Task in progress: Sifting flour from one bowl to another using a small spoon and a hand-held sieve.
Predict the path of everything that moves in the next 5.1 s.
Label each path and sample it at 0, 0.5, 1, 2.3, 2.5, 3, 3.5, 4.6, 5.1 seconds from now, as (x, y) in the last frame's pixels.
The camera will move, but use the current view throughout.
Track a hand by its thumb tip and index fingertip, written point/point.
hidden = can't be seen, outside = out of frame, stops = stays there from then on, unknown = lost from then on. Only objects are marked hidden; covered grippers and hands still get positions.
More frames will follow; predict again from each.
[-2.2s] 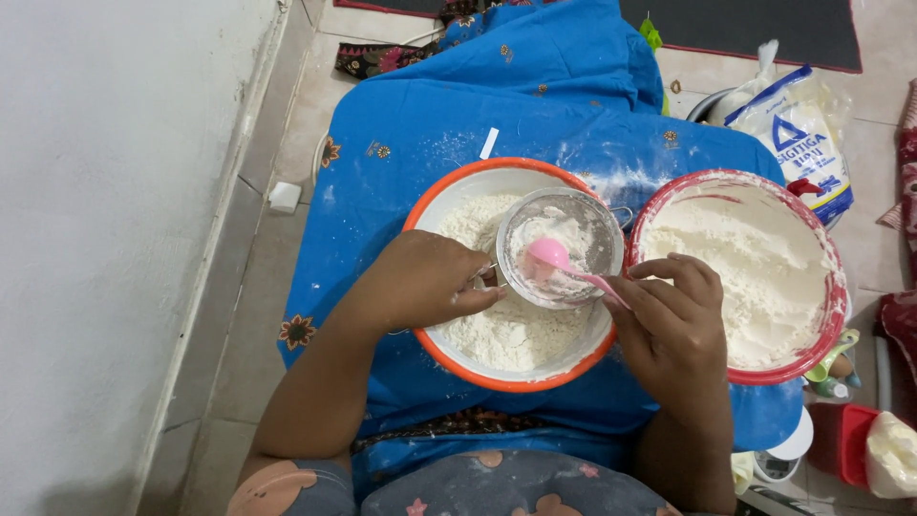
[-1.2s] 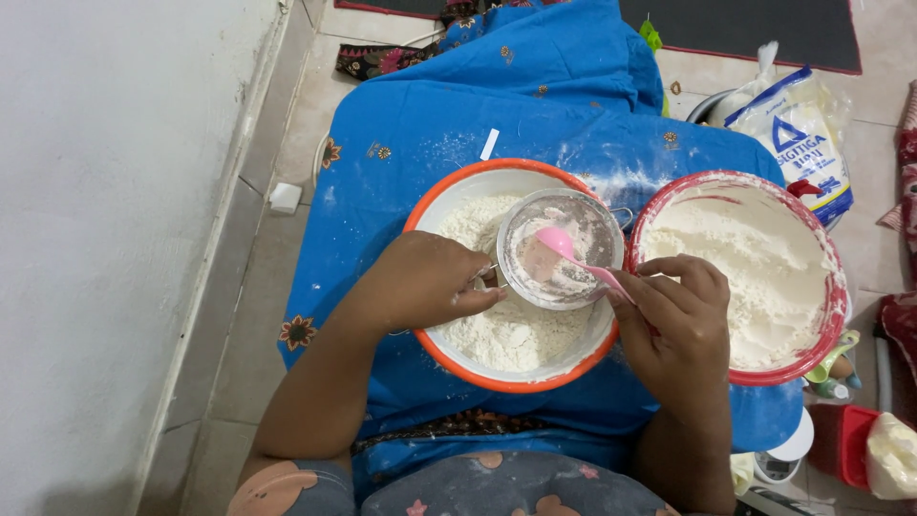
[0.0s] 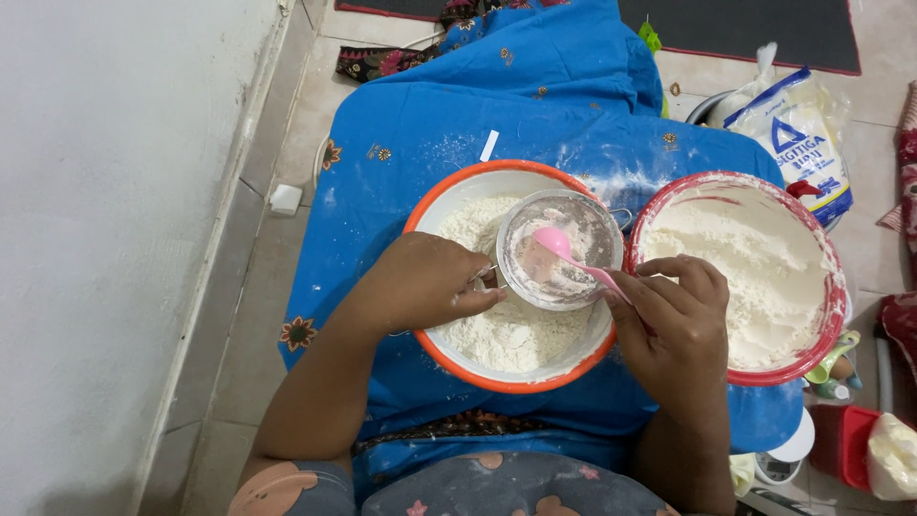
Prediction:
pink plastic spoon: (580, 264) (578, 289) (571, 274) (909, 318) (897, 325) (827, 289) (778, 282) (685, 283) (688, 284)
right hand: (605, 287)/(605, 270) (607, 300)/(604, 287) (596, 295)/(599, 280) outside outside (852, 300)/(849, 292) (793, 294)/(806, 285) (706, 310)/(709, 282) (715, 304)/(699, 308)

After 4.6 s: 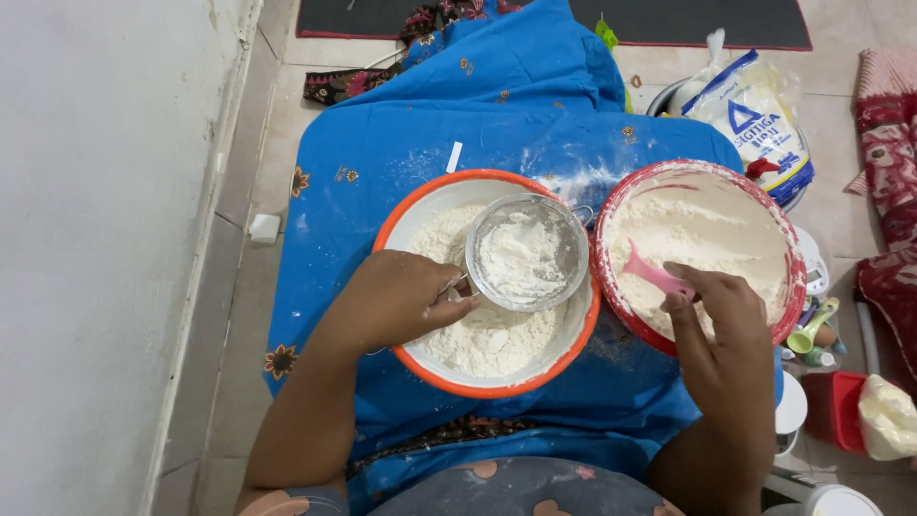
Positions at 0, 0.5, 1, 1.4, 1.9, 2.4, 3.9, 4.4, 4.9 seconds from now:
pink plastic spoon: (649, 272) (652, 273) (692, 267) (718, 268) (637, 252) (572, 255) (563, 265) (533, 269) (551, 242)
right hand: (670, 297)/(672, 269) (678, 291)/(665, 296) (746, 290)/(734, 275) (757, 302)/(769, 285) (676, 281)/(679, 259) (601, 280)/(599, 253) (604, 284)/(596, 269) (569, 288)/(567, 273) (582, 271)/(579, 255)

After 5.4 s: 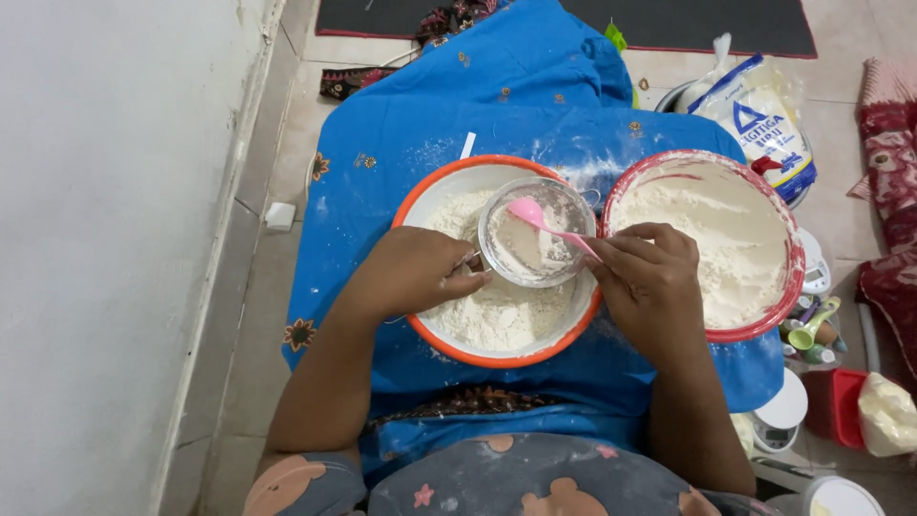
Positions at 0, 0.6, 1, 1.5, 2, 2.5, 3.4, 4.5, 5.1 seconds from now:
pink plastic spoon: (552, 231) (553, 236) (556, 235) (575, 228) (538, 230) (549, 257) (539, 228) (554, 230) (539, 263)
right hand: (586, 255)/(581, 241) (587, 258)/(581, 245) (588, 254)/(584, 241) (603, 239)/(601, 229) (558, 243)/(554, 232) (566, 275)/(565, 255) (565, 254)/(551, 234) (584, 247)/(575, 227) (564, 273)/(557, 256)

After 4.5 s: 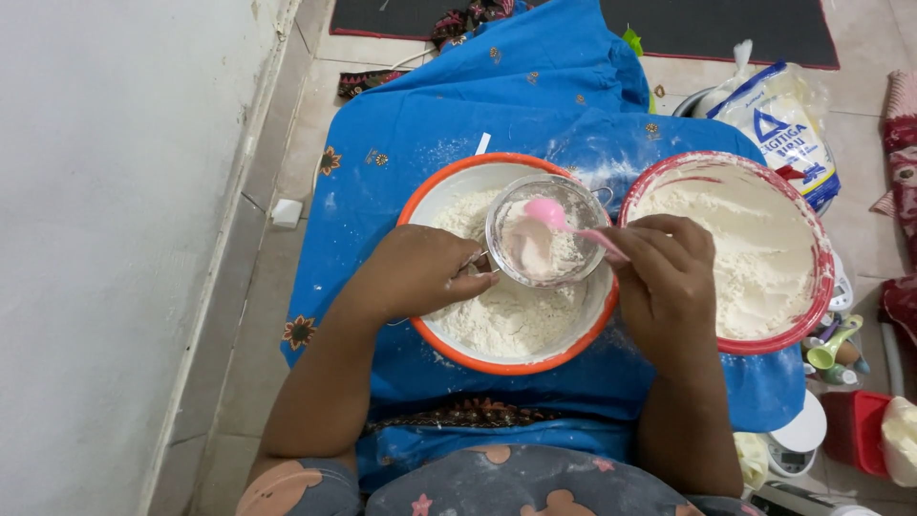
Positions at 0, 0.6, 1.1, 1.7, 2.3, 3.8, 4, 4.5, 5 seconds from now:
pink plastic spoon: (573, 231) (556, 265) (557, 250) (559, 222) (580, 260) (581, 228) (574, 241) (595, 229) (619, 244)
right hand: (605, 249)/(595, 229) (582, 276)/(575, 258) (578, 261)/(581, 252) (577, 250)/(579, 238) (606, 269)/(603, 257) (607, 239)/(607, 230) (607, 239)/(595, 237) (634, 229)/(623, 229) (679, 236)/(653, 246)

